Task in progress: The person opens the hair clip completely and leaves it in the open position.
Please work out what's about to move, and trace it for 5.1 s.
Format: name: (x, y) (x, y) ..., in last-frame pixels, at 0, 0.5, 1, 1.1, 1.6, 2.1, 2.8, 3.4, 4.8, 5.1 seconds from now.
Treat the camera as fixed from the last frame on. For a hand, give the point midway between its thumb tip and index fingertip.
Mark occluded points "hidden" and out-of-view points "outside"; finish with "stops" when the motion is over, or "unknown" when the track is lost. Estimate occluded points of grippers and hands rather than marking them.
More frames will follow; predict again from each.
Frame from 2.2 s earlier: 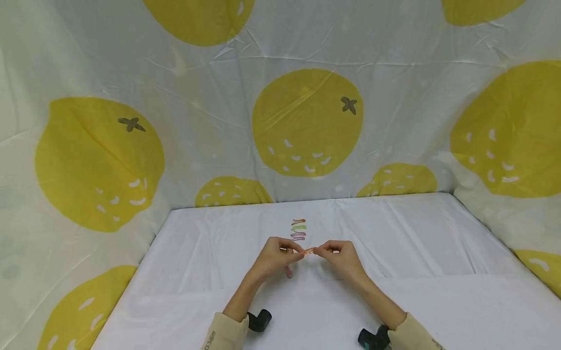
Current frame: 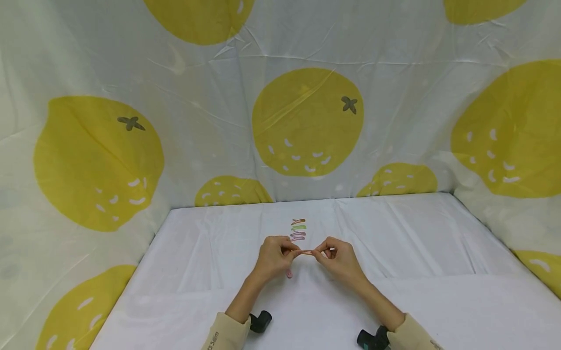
orange snap hair clip: (307, 252) (301, 254) (297, 247) stops
light pink snap hair clip: (289, 273) (289, 273) (289, 273) (289, 273) (289, 273) (289, 273) (288, 272) (289, 272) (299, 260) (300, 257)
left hand: (295, 254) (290, 256) (286, 250) (286, 248) (286, 246) (286, 246) (280, 266) (279, 272) (286, 261) (290, 257)
right hand: (308, 255) (300, 256) (297, 246) (297, 245) (296, 243) (296, 243) (295, 244) (293, 269) (300, 263) (301, 260)

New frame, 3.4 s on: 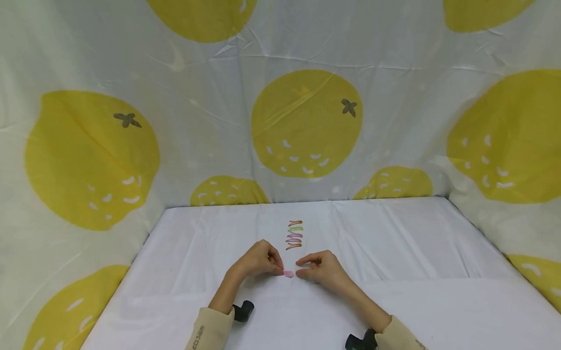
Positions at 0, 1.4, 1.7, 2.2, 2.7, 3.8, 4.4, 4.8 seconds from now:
light pink snap hair clip: (287, 274) (296, 262) (297, 259) (297, 258) (297, 254) (300, 249) stops
left hand: (276, 274) (284, 262) (287, 259) (286, 257) (288, 256) (290, 251) stops
right hand: (290, 270) (297, 265) (299, 262) (294, 261) (295, 258) (298, 252) stops

